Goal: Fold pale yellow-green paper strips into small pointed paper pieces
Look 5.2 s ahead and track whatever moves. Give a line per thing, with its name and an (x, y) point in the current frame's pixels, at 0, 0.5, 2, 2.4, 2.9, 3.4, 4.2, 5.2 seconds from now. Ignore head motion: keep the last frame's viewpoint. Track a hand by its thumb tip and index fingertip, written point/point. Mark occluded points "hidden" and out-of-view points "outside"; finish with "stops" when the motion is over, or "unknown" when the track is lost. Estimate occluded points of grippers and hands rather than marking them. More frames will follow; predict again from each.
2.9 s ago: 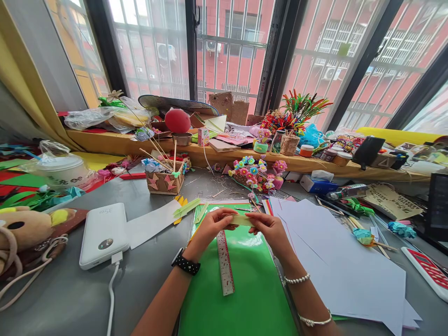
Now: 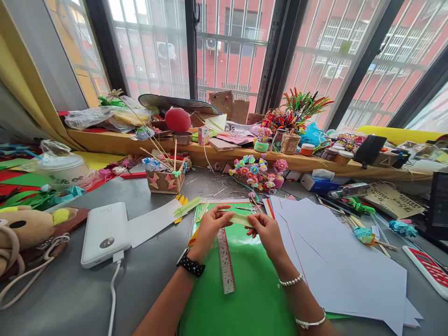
left hand: (235, 214)/(233, 209) (234, 212)/(225, 204) (239, 220)/(233, 209) (237, 219)/(236, 215) (238, 225)/(241, 220) (241, 223)/(241, 220) (240, 222)/(239, 216) (239, 221)/(237, 218)
right hand: (249, 216)/(247, 222) (240, 224)/(239, 232) (250, 217)/(249, 220) (249, 220)/(246, 216) stops

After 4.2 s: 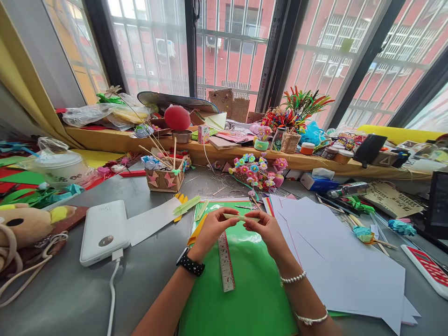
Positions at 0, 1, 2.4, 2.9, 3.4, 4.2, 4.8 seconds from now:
pale yellow-green folded paper strip: (242, 218) (241, 218) (244, 221) (243, 229) (241, 229) (243, 230) (245, 233)
left hand: (240, 220)/(239, 214) (239, 219)/(237, 216) (244, 226)/(242, 228) (249, 227)/(242, 235) stops
right hand: (246, 219)/(246, 216) (248, 220)/(245, 216) (251, 216)/(251, 209) (246, 218)/(247, 225) (247, 215)/(244, 223) (248, 216)/(247, 225) (246, 217)/(248, 226)

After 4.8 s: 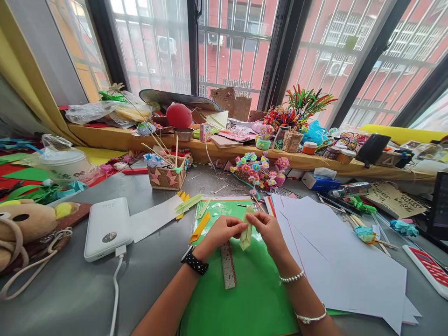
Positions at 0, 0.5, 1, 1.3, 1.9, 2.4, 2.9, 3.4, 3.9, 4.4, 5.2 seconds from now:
pale yellow-green folded paper strip: (246, 231) (246, 217) (243, 217) (244, 217) (242, 218) (243, 216) (242, 219) stops
left hand: (250, 226)/(243, 236) (245, 219)/(243, 224) (241, 215)/(240, 218) (240, 220)/(244, 214) (241, 218)/(241, 212) (241, 215)/(241, 213) (244, 216)/(243, 215) (242, 214)/(242, 216) (244, 217)/(239, 224) (244, 216)/(239, 223) (241, 213)/(242, 219)
right hand: (248, 216)/(250, 224) (253, 212)/(252, 220) (251, 218)/(248, 215) (252, 218)/(248, 214) (248, 219)/(245, 216) (249, 217)/(248, 218) (246, 218)/(243, 221) (244, 218)/(244, 225) (242, 222)/(246, 230) (242, 222)/(242, 229) (244, 219)/(241, 228)

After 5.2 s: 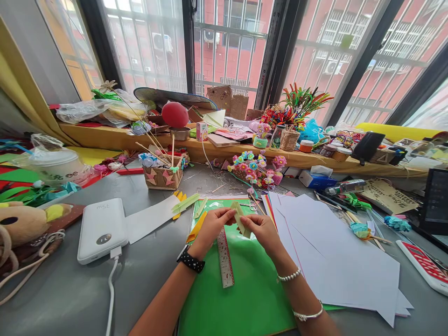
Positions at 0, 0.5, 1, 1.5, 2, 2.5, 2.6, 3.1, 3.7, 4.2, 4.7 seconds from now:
pale yellow-green folded paper strip: (240, 220) (243, 228) (243, 228) (242, 232) (240, 233) (240, 233) (240, 232) (237, 226) (236, 226) (237, 227) (235, 223)

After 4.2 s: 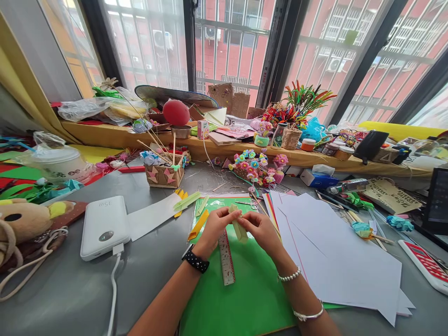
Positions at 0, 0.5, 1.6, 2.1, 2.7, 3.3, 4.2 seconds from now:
pale yellow-green folded paper strip: (238, 225) (236, 222) (230, 214) (241, 211) (240, 217) stops
left hand: (243, 213)/(240, 218) (238, 209)/(236, 214) (226, 201)/(226, 204) (234, 206)/(235, 208) (243, 215)/(242, 217) stops
right hand: (238, 220)/(240, 226) (239, 219)/(239, 227) (242, 217)/(239, 223) (250, 210)/(248, 212) (250, 210)/(246, 212) (247, 213)/(243, 213) (247, 212)/(244, 215)

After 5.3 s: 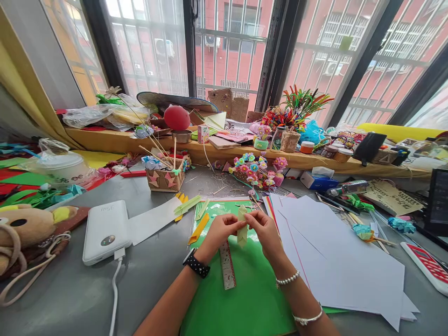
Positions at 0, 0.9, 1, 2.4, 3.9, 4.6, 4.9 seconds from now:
pale yellow-green folded paper strip: (242, 227) (234, 218) (234, 219) (231, 213) (238, 214) (237, 216) (235, 216)
left hand: (249, 223)/(245, 230) (237, 213)/(238, 219) (238, 213)/(238, 219) (231, 208)/(232, 210) (236, 215)/(236, 208) (239, 216)/(235, 211) (239, 215)/(235, 212)
right hand: (248, 215)/(246, 220) (239, 224)/(235, 230) (239, 224)/(236, 230) (240, 221)/(237, 221) (249, 218)/(243, 213) (245, 218)/(243, 217) (246, 218)/(244, 218)

